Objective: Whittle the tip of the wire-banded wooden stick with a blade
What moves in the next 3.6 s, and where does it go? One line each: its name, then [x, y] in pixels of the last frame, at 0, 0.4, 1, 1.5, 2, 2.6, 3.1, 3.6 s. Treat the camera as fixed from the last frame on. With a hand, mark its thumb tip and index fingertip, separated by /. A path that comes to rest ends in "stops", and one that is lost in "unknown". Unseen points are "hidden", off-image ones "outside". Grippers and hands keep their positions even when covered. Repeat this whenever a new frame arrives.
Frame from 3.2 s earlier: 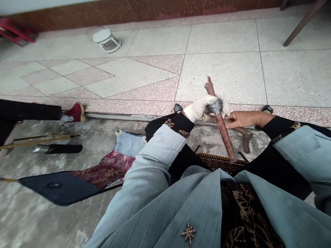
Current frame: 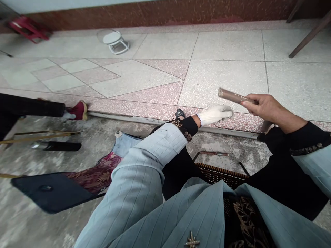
crooked wire-banded wooden stick: [251, 103] [250, 118] [242, 104] [250, 105] [247, 99] [251, 103] [246, 100] hidden
left hand: [234, 113]/[232, 119] [231, 123]/[227, 128] [233, 109]/[228, 113] [230, 117]/[229, 121] [232, 105]/[228, 112] [235, 117]/[228, 120] [229, 106]/[229, 113] [232, 123]/[230, 123]
right hand: [239, 105]/[245, 110] [239, 123]/[246, 123] [231, 109]/[239, 112] [239, 110]/[240, 108] [237, 104]/[241, 106] [242, 108]/[243, 105] [232, 104]/[237, 110] unknown

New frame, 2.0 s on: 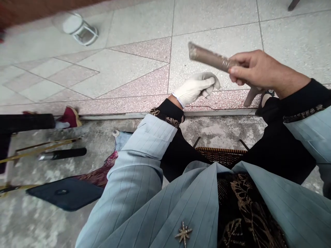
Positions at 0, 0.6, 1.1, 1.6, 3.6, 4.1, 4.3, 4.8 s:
crooked wire-banded wooden stick: [235, 69] [242, 76] [233, 71] hidden [238, 107] [245, 60] [243, 82] [234, 74]
left hand: [220, 81]/[218, 90] [224, 94]/[218, 98] [218, 83]/[218, 91] [222, 101]/[221, 102] [219, 103]/[220, 103] [227, 91]/[225, 98] [223, 99]/[222, 104] [221, 86]/[221, 93]
right hand: [224, 78]/[229, 80] [232, 83]/[234, 80] [218, 79]/[225, 85] unknown

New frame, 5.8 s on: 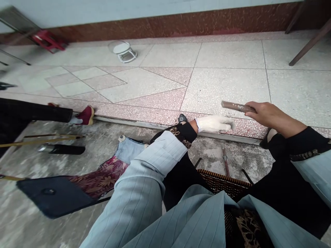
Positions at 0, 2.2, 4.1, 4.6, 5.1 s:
crooked wire-banded wooden stick: [251, 110] [242, 119] [242, 114] [250, 105] [255, 102]
left hand: [232, 130]/[232, 132] [225, 120]/[225, 122] unknown
right hand: [245, 114]/[243, 110] [239, 126]/[228, 118] [238, 121]/[234, 121] [242, 108]/[243, 106] unknown

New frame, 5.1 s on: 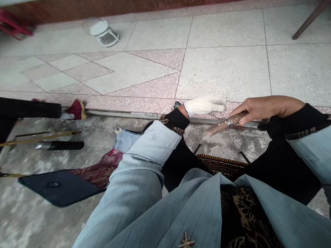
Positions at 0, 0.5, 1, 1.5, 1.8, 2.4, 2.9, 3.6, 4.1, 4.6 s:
crooked wire-banded wooden stick: [252, 82] [257, 78] [251, 90] [248, 111] [246, 115] [242, 114] [241, 125] [253, 102] [251, 97] hidden
left hand: [225, 109]/[223, 112] [231, 111]/[229, 116] [228, 109]/[224, 115] [219, 101]/[217, 108] [218, 99]/[219, 106] [216, 95]/[216, 101] [216, 103]/[220, 107] [234, 115]/[235, 117] [235, 105]/[238, 108] [236, 102]/[238, 109]

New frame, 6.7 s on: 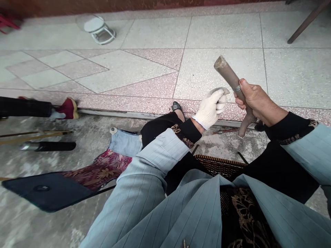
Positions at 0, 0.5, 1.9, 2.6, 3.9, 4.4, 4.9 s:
crooked wire-banded wooden stick: [241, 94] [243, 91] [244, 87] [247, 90] [242, 92] [245, 96] [246, 90]
left hand: [226, 88]/[225, 94] [226, 88]/[228, 94] [232, 95]/[231, 99] [231, 100]/[232, 98] [229, 95]/[226, 99] [233, 103]/[226, 106] [226, 94]/[226, 90]
right hand: [233, 72]/[237, 96] [241, 67]/[238, 94] [230, 94]/[233, 91] [236, 94]/[240, 93] [229, 97]/[233, 95] [231, 102]/[238, 101] [232, 95]/[239, 92]

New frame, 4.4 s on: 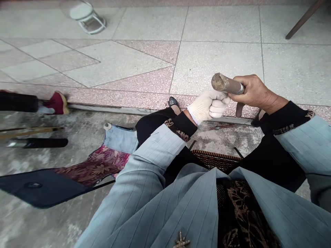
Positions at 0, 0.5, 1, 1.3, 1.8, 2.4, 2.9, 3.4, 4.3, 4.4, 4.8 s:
crooked wire-banded wooden stick: [242, 90] [242, 84] [238, 86] [236, 86] [237, 87] [240, 83] [237, 85] stops
left hand: [230, 98]/[222, 101] [223, 89]/[223, 84] [221, 88]/[222, 87] [221, 89]/[223, 91] [227, 95]/[213, 99] [224, 88]/[224, 85] [224, 88]/[224, 88] [225, 89]/[222, 94] [225, 89]/[225, 92] [227, 89]/[223, 93] [229, 89]/[224, 94]
right hand: [228, 97]/[234, 95] [229, 90]/[236, 87] [229, 91]/[233, 87] [227, 91]/[230, 87] [226, 93]/[227, 91] [229, 90]/[235, 84] [227, 91]/[232, 86] [225, 91]/[228, 88] [226, 92]/[230, 87] stops

